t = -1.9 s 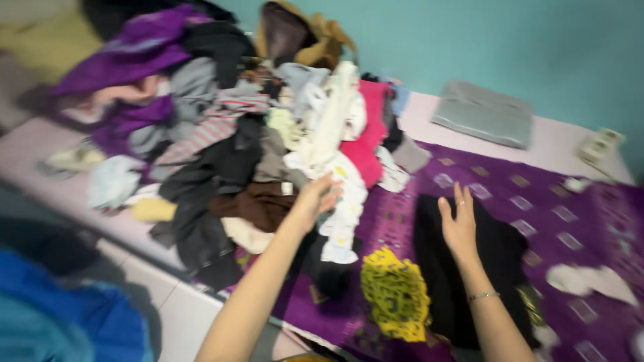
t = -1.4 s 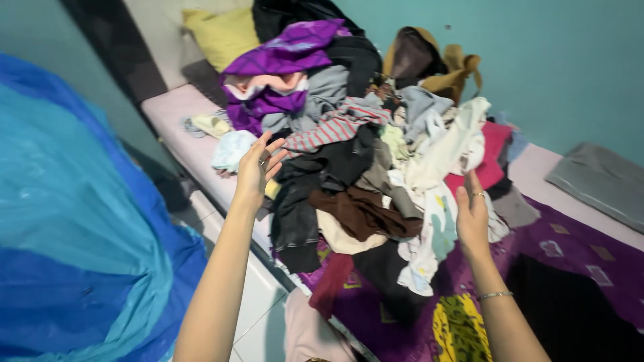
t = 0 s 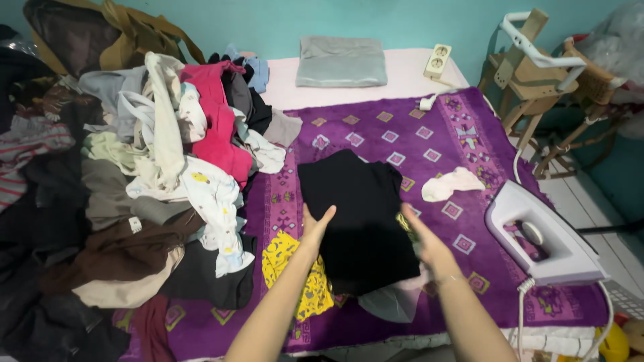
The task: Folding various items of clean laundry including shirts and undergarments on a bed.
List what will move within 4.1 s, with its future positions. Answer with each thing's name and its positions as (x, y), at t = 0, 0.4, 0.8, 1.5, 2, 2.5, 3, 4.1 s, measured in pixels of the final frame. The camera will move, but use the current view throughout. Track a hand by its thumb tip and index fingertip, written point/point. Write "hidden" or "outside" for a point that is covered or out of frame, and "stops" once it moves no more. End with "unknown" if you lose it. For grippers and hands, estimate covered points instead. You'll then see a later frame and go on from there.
stack of folded black clothes: (357, 221) (344, 218) (378, 130) (345, 26) (333, 71) stops
yellow leopard-print garment: (295, 274) (295, 274) (295, 274) (295, 274) (295, 274) (282, 256) (200, 232) (154, 186)
left hand: (334, 207)/(302, 202) (325, 198)/(302, 190) (305, 156)/(294, 139) (300, 182)/(289, 164) (275, 180)/(269, 161) (233, 214)/(235, 204) (167, 232)/(163, 223) (108, 267)/(118, 255)
right hand: (406, 206)/(390, 217) (362, 215)/(364, 223) (392, 149)/(384, 155) (349, 59)/(351, 75) (306, 174)/(317, 152) (272, 243)/(265, 230) (251, 200)/(239, 190) (237, 155)/(255, 140)

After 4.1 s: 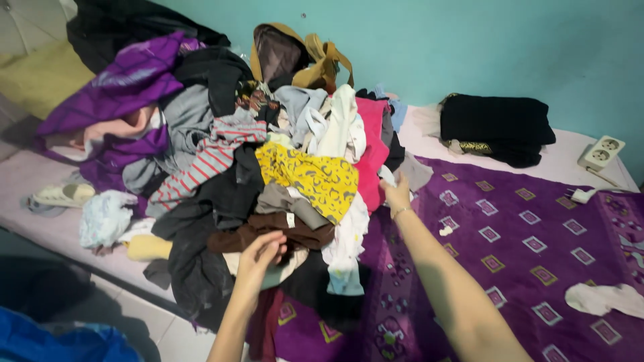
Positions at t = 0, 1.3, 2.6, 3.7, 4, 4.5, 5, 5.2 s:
bright pink zippered cover: (371, 149) (533, 272) (475, 237) (552, 264) (512, 264) (513, 275) (493, 316) (488, 319)
left hand: (276, 243)/(281, 235) (457, 224)/(455, 215) (437, 148)/(431, 141) (428, 182)/(437, 185) (422, 252)/(422, 245) (473, 270)/(492, 252) (450, 338)/(443, 331) (483, 327)/(471, 319)
right hand: (382, 180)/(400, 171) outside (605, 190)/(596, 181) outside (600, 322)/(589, 309) (588, 313)/(584, 296) outside (549, 292)/(548, 293)

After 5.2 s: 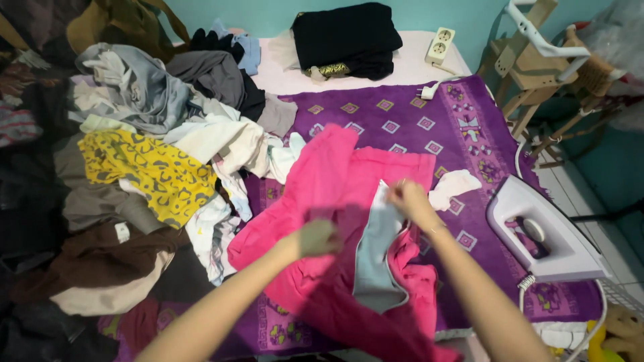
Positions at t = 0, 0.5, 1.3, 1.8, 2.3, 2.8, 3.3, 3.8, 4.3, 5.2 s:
bright pink zippered cover: (342, 241) (338, 221) (357, 220) (330, 220) (326, 218) (315, 239) (316, 187) (359, 113) (357, 186) (371, 273)
left hand: (341, 249)/(333, 246) (362, 176)/(362, 159) (357, 95)/(354, 104) (340, 98)/(333, 73) (353, 217)/(351, 215) (257, 278)/(261, 254) (269, 234)/(269, 218) (219, 110)/(225, 96) (208, 53)/(221, 57) (249, 347)/(261, 337)
right hand: (389, 197)/(390, 197) (380, 179)/(382, 179) (378, 190)/(375, 182) (386, 289)/(384, 286) (382, 270)/(382, 270) (409, 340)/(409, 313) (387, 212)/(372, 208) (471, 135)/(478, 137) (562, 92)/(557, 87) (532, 305)/(533, 308)

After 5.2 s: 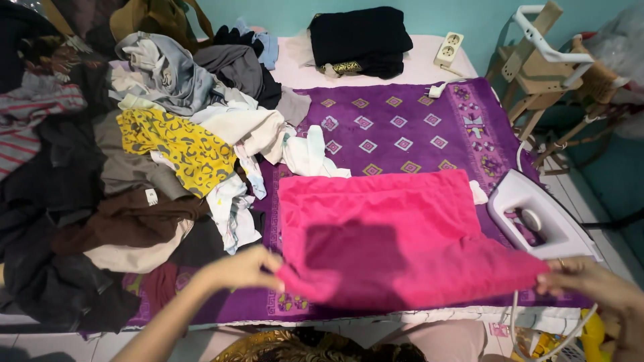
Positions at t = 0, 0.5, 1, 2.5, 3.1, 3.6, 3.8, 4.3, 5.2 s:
bright pink zippered cover: (387, 239) (388, 232) (386, 202) (321, 214) (363, 189) outside (365, 24) stops
white patterned baby pants: (233, 209) (233, 209) (233, 209) (233, 209) (233, 209) (233, 209) (233, 209) (233, 209) (340, 145)
left hand: (279, 294)/(288, 288) (282, 278)/(278, 278) (283, 176)/(287, 177) (302, 215)/(268, 196) (325, 187)/(318, 176) (300, 195)/(292, 176) (299, 193)/(293, 172) (291, 198)/(287, 183) (286, 174)/(287, 159)
right hand: (537, 277)/(538, 281) (520, 271)/(514, 267) (505, 178)/(504, 168) (353, 210)/(365, 192) (371, 203)/(369, 197) (373, 31)/(371, 38) (339, 133)/(344, 112) (297, 201)/(306, 191) (422, 105)/(413, 113)

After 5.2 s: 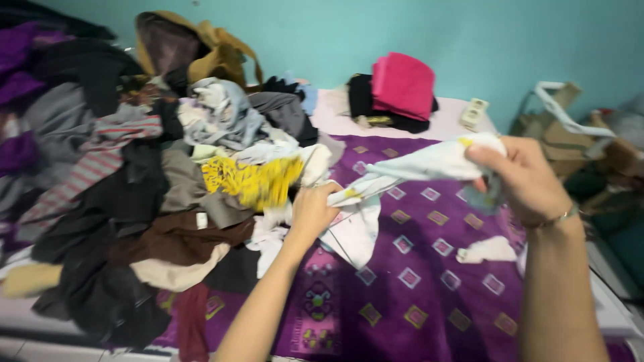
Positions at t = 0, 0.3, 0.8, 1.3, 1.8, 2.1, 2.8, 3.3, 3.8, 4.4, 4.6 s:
white patterned baby pants: (387, 181) (425, 213) (397, 273) (417, 223) (402, 222) (425, 147) (390, 236) (383, 262) (369, 269) (354, 269) (371, 276)
cream garment: (314, 163) (314, 163) (314, 163) (319, 200) (308, 205) stops
left hand: (333, 202)/(336, 189) (375, 221)/(376, 203) (347, 257)/(341, 243) (300, 236)/(301, 236) (380, 219)/(384, 187) (390, 107)/(401, 92) (360, 267)/(362, 264) (361, 307)/(371, 268) (326, 299)/(335, 295) (467, 268)/(478, 254) (491, 263)/(491, 255)
right hand: (472, 152)/(461, 159) (529, 229)/(525, 228) (351, 333)/(345, 273) (431, 218)/(428, 214) (401, 209)/(389, 201) (490, 119)/(499, 104) (411, 282)/(412, 276) (439, 265)/(443, 257) (462, 244)/(466, 239) (474, 270)/(481, 266) (494, 268)/(493, 267)

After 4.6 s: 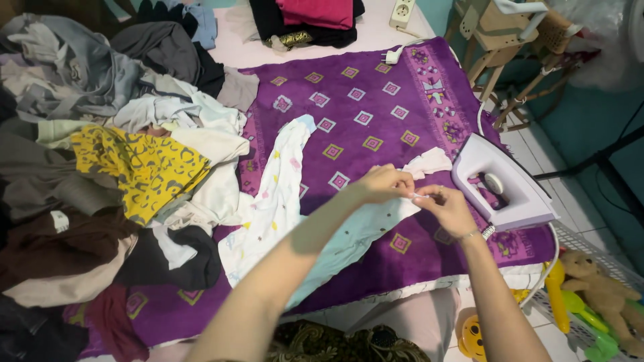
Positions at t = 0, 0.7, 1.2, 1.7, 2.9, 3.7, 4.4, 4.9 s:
white patterned baby pants: (302, 231) (303, 229) (295, 238) (303, 237) (323, 215) (329, 211) (319, 184) (325, 167)
left hand: (413, 195)/(413, 186) (352, 254)/(353, 226) (336, 270)/(326, 232) (243, 230)/(234, 214) (258, 267)/(259, 253) (235, 213)/(225, 193) (251, 143)/(247, 146) (260, 135)/(244, 100)
right hand: (417, 199)/(418, 197) (419, 199)/(418, 196) (411, 227)/(410, 221) (357, 174)/(359, 160) (389, 143)/(384, 134) (410, 218)/(427, 206) (435, 140)/(431, 142) (436, 151)/(430, 150)

